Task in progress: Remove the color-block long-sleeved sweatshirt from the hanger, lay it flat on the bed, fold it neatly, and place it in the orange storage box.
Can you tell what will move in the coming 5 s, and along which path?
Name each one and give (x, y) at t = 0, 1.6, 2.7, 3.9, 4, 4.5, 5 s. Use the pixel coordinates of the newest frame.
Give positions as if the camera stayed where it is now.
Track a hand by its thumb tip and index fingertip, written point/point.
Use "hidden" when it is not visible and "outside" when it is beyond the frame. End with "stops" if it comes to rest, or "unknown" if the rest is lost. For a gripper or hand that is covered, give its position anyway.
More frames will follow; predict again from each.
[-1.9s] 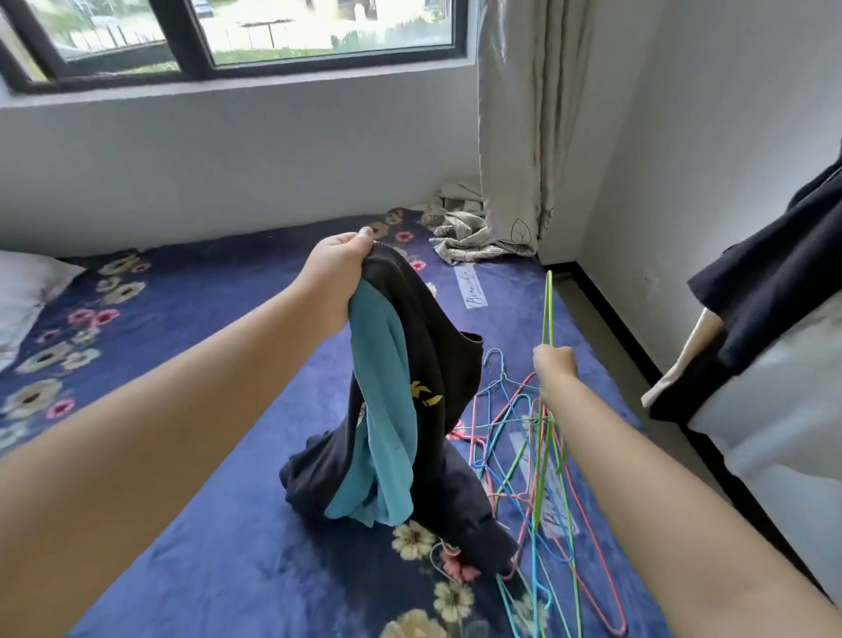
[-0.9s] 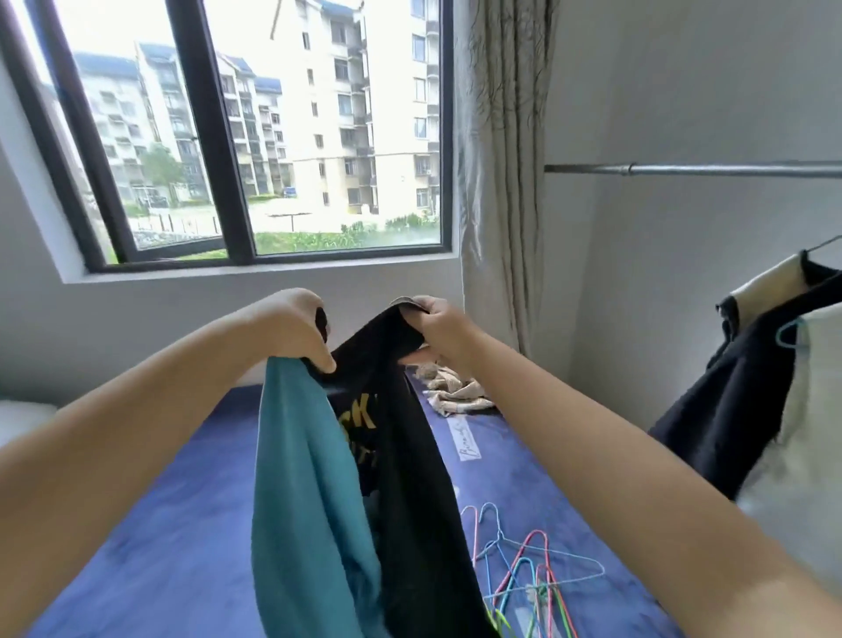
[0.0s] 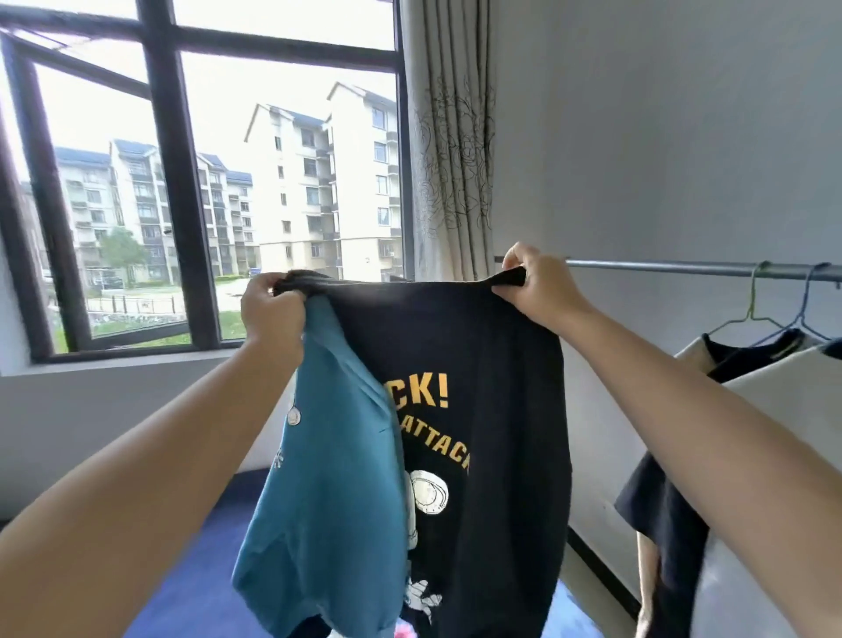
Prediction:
black and teal sweatshirt: (421, 454) (410, 480) (332, 562) hidden hidden outside outside
left hand: (292, 299)/(296, 273) (325, 257)/(341, 271) (144, 489)/(201, 459) unknown
right hand: (491, 283)/(500, 272) (459, 323)/(439, 349) (439, 319)/(435, 328) outside outside outside (172, 626)/(183, 623)

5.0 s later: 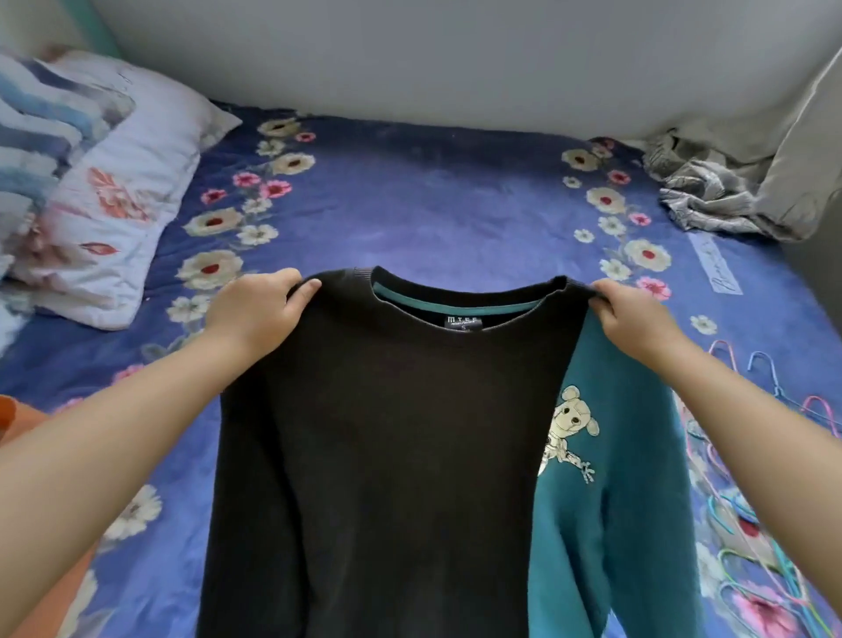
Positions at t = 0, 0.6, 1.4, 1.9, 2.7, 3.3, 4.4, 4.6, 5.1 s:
black and teal sweatshirt: (447, 467) (441, 451) (441, 451) (441, 451) (449, 459) (445, 475) (390, 466) (391, 459) (404, 459)
left hand: (310, 272)/(287, 296) (411, 361)/(398, 334) (417, 493)/(401, 466) outside/(379, 599) outside outside (508, 482)/(493, 443) (517, 489)/(498, 434) (512, 485)/(500, 437)
right hand: (595, 296)/(591, 294) (480, 352)/(487, 331) (489, 479)/(494, 453) outside/(528, 592) outside outside (682, 446)/(685, 437) (682, 431)/(691, 424) (681, 490)/(677, 493)

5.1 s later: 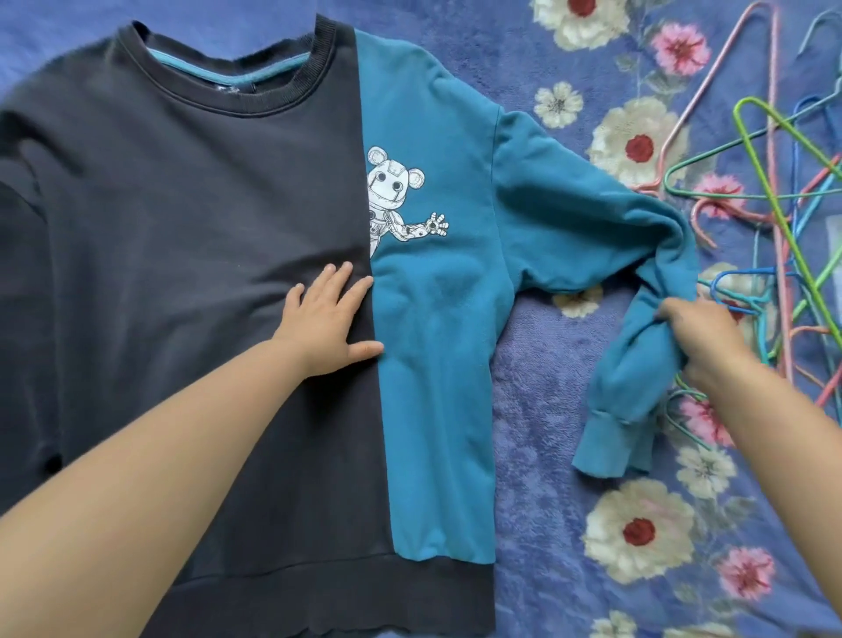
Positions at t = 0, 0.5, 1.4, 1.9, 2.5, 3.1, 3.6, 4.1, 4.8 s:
black and teal sweatshirt: (276, 309) (294, 350) (298, 332) (296, 325) (281, 316) (281, 305) (275, 295) (274, 308) (289, 353)
left hand: (382, 337)/(366, 266) (160, 284)/(179, 284) outside/(9, 217) (63, 250)/(17, 237) (308, 242)/(269, 188) (314, 243)/(281, 200) (311, 245)/(274, 202) (309, 262)/(280, 207) (92, 397)/outside
right hand: (644, 303)/(637, 306) (354, 125)/(341, 146) (406, 148)/(441, 110) (447, 73)/(452, 93) (483, 138)/(488, 133) (445, 49)/(472, 58) (449, 109)/(481, 91) (503, 285)/(513, 261) (323, 377)/(326, 324)

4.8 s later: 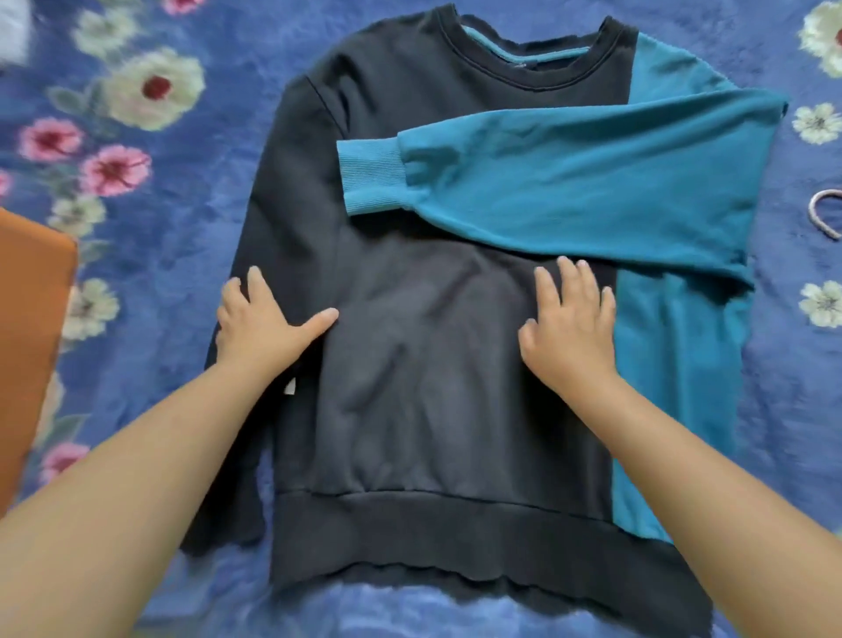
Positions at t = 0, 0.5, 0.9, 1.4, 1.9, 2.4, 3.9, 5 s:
black and teal sweatshirt: (500, 309) (463, 321) (402, 304) (452, 334) (498, 324) (494, 292) (473, 258) (500, 290)
left hand: (328, 307)/(246, 263) (177, 333)/(186, 336) outside outside/(406, 18) (353, 167)/(342, 126) (346, 42)/(341, 68) (281, 254)/(276, 253) (264, 255)/(279, 216)
right hand: (536, 337)/(543, 288) (415, 357)/(422, 306) (410, 364)/(419, 308) (599, 328)/(568, 313) (606, 261)/(652, 204) (698, 198)/(664, 201) (280, 6)/outside (600, 162)/(614, 170)

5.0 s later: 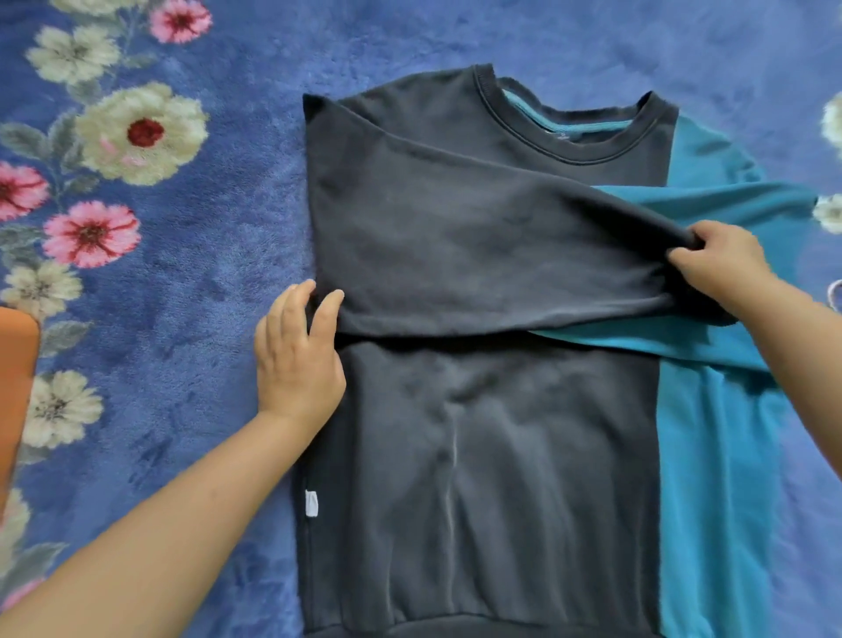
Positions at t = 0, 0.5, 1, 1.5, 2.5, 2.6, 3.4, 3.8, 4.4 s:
black and teal sweatshirt: (539, 355) (518, 362) (518, 362) (532, 367) (518, 401) (516, 399) (545, 565) (562, 544) (542, 425)
left hand: (318, 343)/(331, 295) (399, 398)/(388, 357) (419, 637)/(363, 533) outside/(355, 613) outside outside outside outside (398, 353)/(416, 341)
right hand: (669, 252)/(681, 261) (651, 306)/(660, 270) outside/(571, 557) outside/(606, 596) outside outside outside outside outside

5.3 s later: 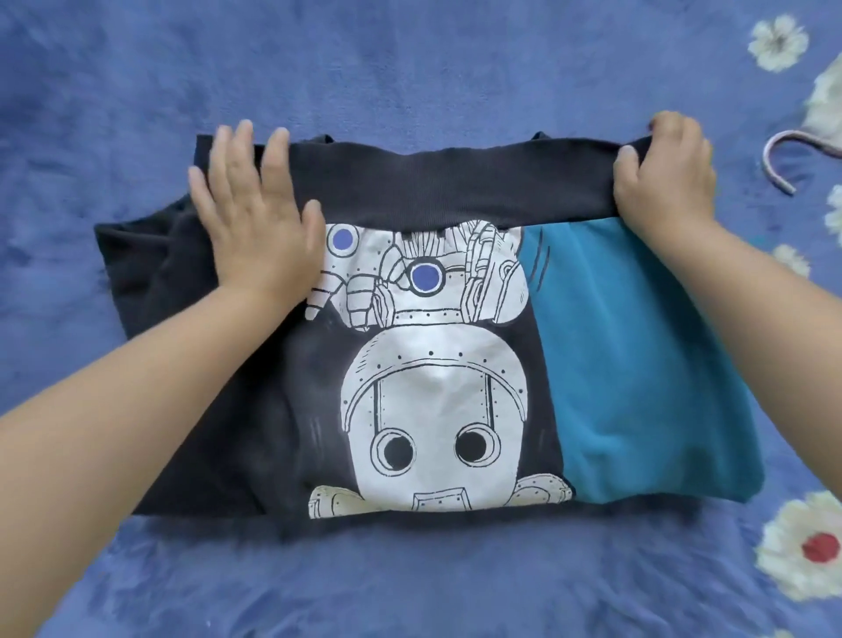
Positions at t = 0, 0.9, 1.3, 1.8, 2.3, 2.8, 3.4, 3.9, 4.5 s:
black and teal sweatshirt: (434, 329) (437, 342) (436, 336) (438, 335) (436, 339) (412, 364) (438, 345) (415, 387) (259, 359)
left hand: (307, 202)/(271, 132) (481, 379)/(467, 318) (372, 382)/(363, 341) (114, 443)/(122, 455) (96, 439)/(121, 459) (325, 383)/(313, 331) (495, 345)/(491, 278) (211, 320)/(224, 296) (3, 445)/(33, 436)
right hand: (634, 143)/(657, 119) (719, 374)/(742, 430) (706, 399)/(718, 356) (445, 429)/(444, 383) (437, 437)/(447, 358) (634, 358)/(688, 304) (681, 376)/(658, 347) (573, 337)/(574, 323) (149, 400)/(180, 345)

